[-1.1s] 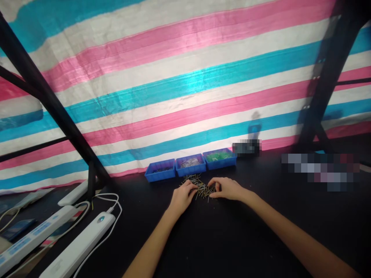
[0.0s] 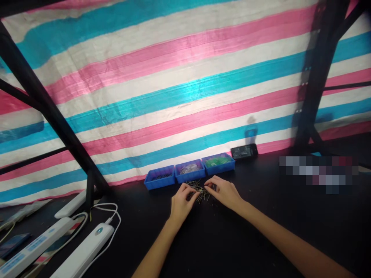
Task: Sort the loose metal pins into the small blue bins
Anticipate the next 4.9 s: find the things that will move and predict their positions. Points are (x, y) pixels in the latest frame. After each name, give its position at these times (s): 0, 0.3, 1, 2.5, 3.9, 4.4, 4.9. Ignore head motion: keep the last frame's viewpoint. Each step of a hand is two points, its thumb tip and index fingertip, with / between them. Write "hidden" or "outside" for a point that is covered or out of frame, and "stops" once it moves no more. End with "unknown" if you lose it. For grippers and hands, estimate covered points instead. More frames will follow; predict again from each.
small pinch of dark metal pins: hidden hidden (200, 188) (158, 175) hidden hidden hidden
left hand: (198, 193)/(197, 193) (198, 198)/(200, 196) (198, 190)/(198, 191) (159, 176)/(158, 173) (200, 204)/(199, 201) (198, 199)/(199, 198) (201, 197)/(202, 196)
right hand: (207, 188)/(206, 187) (200, 200)/(199, 199) (203, 190)/(203, 193) (210, 188)/(210, 184) (209, 194)/(207, 193) (208, 187)/(205, 188) (202, 191)/(199, 191)

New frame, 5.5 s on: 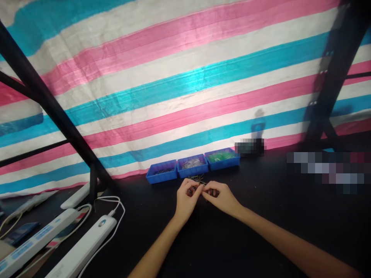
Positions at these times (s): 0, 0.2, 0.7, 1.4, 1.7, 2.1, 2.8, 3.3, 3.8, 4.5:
small pinch of dark metal pins: (202, 187) (202, 183) (162, 171) hidden hidden hidden hidden hidden hidden hidden
left hand: (202, 187)/(202, 188) (198, 185)/(199, 185) (165, 173)/(160, 168) (201, 197)/(202, 197) (200, 195)/(200, 195) (201, 195)/(202, 195) (204, 195)/(204, 199) (202, 190)/(202, 191) stops
right hand: (204, 192)/(203, 195) (207, 185)/(205, 186) (212, 189)/(212, 187) (210, 194)/(205, 189) (208, 195)/(204, 190) (213, 198)/(216, 192) (206, 187)/(207, 190) (202, 188)/(200, 187) (203, 189)/(202, 187) (204, 186)/(203, 187)

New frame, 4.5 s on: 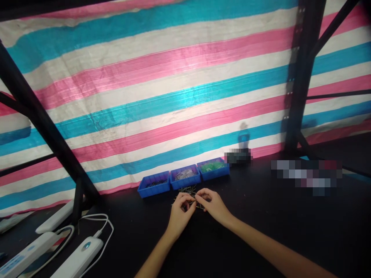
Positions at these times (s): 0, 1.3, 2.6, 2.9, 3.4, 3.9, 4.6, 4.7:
pile of loose metal pins: (190, 195) (190, 195) (188, 200) (190, 200) (190, 201) (193, 200) (189, 198) (188, 205)
small pinch of dark metal pins: (195, 198) (183, 192) (168, 185) hidden hidden hidden hidden hidden
left hand: (196, 202)/(196, 202) (183, 194)/(182, 191) (169, 189)/(170, 185) (188, 205)/(189, 204) (190, 208)/(193, 208) (193, 206)/(195, 200) (196, 204)/(199, 201) (195, 202)/(198, 198)
right hand: (196, 197)/(196, 198) (200, 196)/(197, 195) (197, 217)/(198, 196) (199, 210)/(198, 198) (199, 208)/(197, 202) (200, 207)/(197, 199) (199, 197)/(197, 194) (197, 198)/(196, 194)

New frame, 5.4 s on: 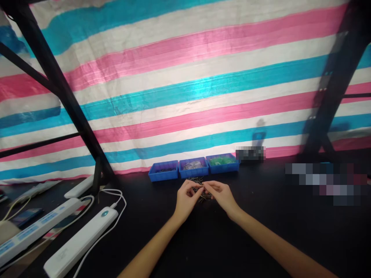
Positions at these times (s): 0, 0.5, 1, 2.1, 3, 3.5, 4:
pile of loose metal pins: (202, 192) (202, 192) (202, 192) (198, 190) (198, 188) (197, 185) (195, 188)
left hand: (203, 189)/(203, 188) (202, 191)/(201, 189) (199, 187)/(197, 186) (189, 184)/(188, 181) (196, 193)/(197, 191) (205, 193)/(203, 198) (201, 189)/(201, 192)
right hand: (205, 185)/(203, 185) (205, 185)/(201, 184) (201, 190)/(198, 193) (202, 201)/(202, 187) (206, 195)/(205, 195) (207, 194)/(204, 193) (205, 191)/(202, 190)

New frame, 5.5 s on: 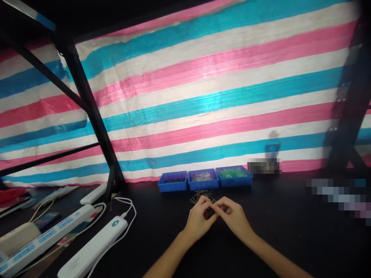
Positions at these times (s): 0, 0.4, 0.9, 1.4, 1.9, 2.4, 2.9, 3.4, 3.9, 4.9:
pile of loose metal pins: (203, 198) (203, 198) (203, 198) (203, 198) (203, 198) (203, 198) (208, 204) (206, 203) stops
small pinch of dark metal pins: (210, 204) (214, 204) (200, 193) (186, 185) (178, 180) hidden hidden hidden hidden hidden
left hand: (218, 214)/(217, 212) (214, 207)/(213, 206) (201, 193)/(202, 194) (186, 188)/(186, 184) (188, 191)/(178, 178) (187, 193)/(181, 181) (211, 214)/(213, 208) (212, 215)/(213, 210) (212, 209)/(213, 209) (212, 203)/(212, 203)
right hand: (215, 205)/(216, 209) (218, 201)/(217, 205) (215, 203)/(215, 208) (216, 204)/(212, 203) (215, 205)/(212, 203) (217, 211)/(216, 203) (217, 214)/(215, 204) (217, 212)/(212, 209) (216, 206)/(213, 206) (216, 204)/(214, 208)

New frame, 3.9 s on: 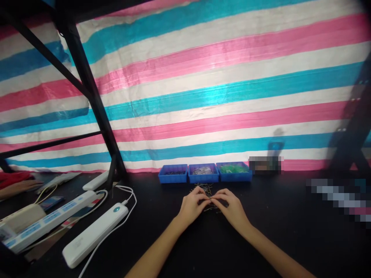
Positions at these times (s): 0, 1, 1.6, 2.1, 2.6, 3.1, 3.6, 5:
small pinch of dark metal pins: (210, 198) (211, 195) (209, 198) (212, 196) (212, 199) (208, 192) (211, 199) (177, 172)
left hand: (210, 201)/(211, 201) (210, 196)/(210, 196) (212, 205)/(214, 204) (213, 200)/(213, 199) (211, 197)/(210, 199) (208, 193)/(206, 194) (213, 202)/(212, 201) (177, 176)/(176, 172)
right hand: (214, 199)/(211, 199) (214, 196)/(212, 200) (212, 199)/(211, 199) (216, 194)/(215, 196) (210, 204)/(211, 207) (214, 198)/(213, 200) (214, 196)/(212, 196) (212, 200)/(212, 202)

